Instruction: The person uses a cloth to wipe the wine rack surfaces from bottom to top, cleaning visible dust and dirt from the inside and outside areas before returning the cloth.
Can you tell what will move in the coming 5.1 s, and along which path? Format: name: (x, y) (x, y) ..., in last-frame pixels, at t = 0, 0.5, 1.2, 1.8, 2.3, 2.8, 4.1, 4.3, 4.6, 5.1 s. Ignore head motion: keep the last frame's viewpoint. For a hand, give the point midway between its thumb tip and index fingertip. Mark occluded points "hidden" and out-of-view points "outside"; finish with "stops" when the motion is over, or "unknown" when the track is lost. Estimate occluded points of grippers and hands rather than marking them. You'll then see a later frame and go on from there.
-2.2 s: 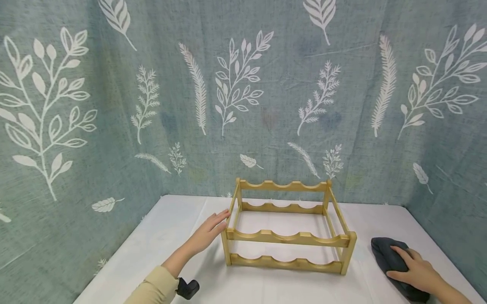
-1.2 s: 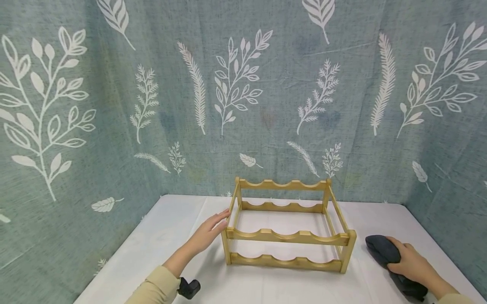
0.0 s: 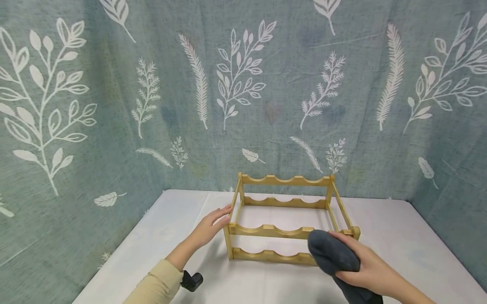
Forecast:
dark gray cloth: (339, 263) (262, 270) (253, 273) (317, 279) (315, 274) (239, 266) (331, 279) (343, 279) (350, 278) (363, 264)
right hand: (320, 247) (250, 267) (244, 273) (311, 281) (305, 274) (232, 265) (328, 281) (338, 283) (344, 276) (348, 259)

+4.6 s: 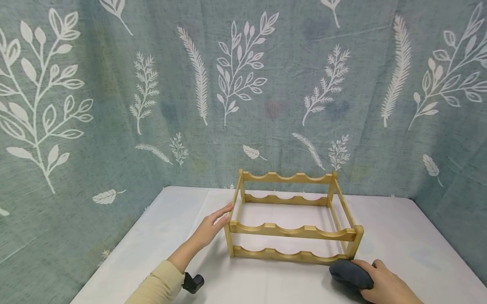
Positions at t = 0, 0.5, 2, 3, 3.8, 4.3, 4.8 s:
dark gray cloth: (352, 277) (366, 264) (357, 272) (321, 259) (244, 246) (289, 247) (349, 256)
right hand: (347, 275) (351, 258) (348, 270) (306, 254) (235, 248) (279, 249) (339, 258)

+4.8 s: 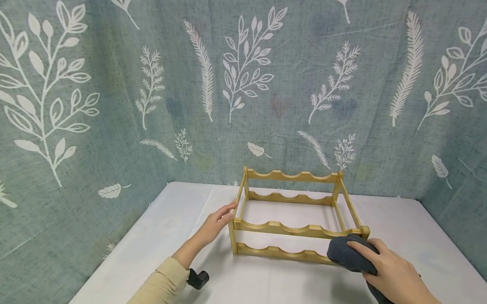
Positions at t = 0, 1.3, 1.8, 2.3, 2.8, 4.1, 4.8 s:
dark gray cloth: (355, 257) (253, 247) (321, 254) (344, 255) (238, 256) (232, 256) (237, 264)
right hand: (344, 259) (246, 248) (312, 255) (332, 258) (232, 257) (221, 253) (226, 261)

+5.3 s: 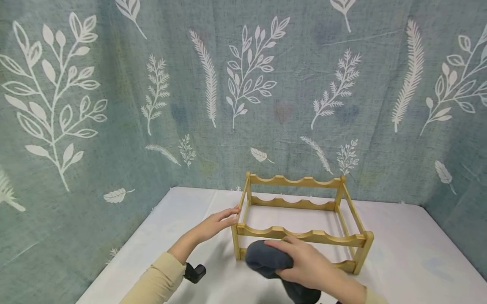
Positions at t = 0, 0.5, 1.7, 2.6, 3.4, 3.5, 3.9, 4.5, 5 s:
dark gray cloth: (273, 263) (388, 221) (333, 270) (381, 230) (384, 253) (385, 256) (387, 272) stops
wooden wine rack: (298, 220) (298, 220) (287, 227) (288, 227) (301, 228) stops
left hand: (230, 213) (231, 213) (213, 190) (268, 241) (256, 214) stops
right hand: (261, 255) (365, 210) (319, 257) (354, 217) unknown

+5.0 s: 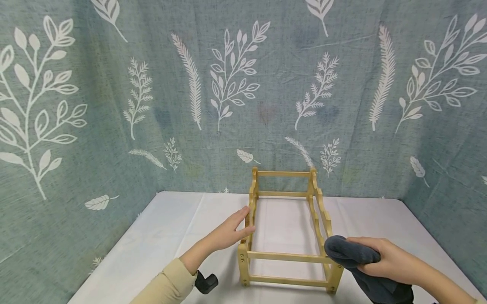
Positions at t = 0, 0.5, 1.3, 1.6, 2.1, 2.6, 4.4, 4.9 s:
dark gray cloth: (364, 265) (362, 264) (240, 292) (255, 291) (275, 294) (296, 297) hidden (345, 280)
right hand: (340, 251) (338, 251) (228, 302) (242, 302) unknown

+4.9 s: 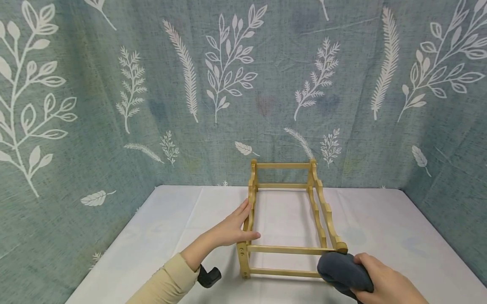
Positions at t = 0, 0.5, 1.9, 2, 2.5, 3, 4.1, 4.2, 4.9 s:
dark gray cloth: (345, 274) hidden (240, 270) (246, 270) (310, 268) (318, 271) (317, 270) (330, 270) (242, 269)

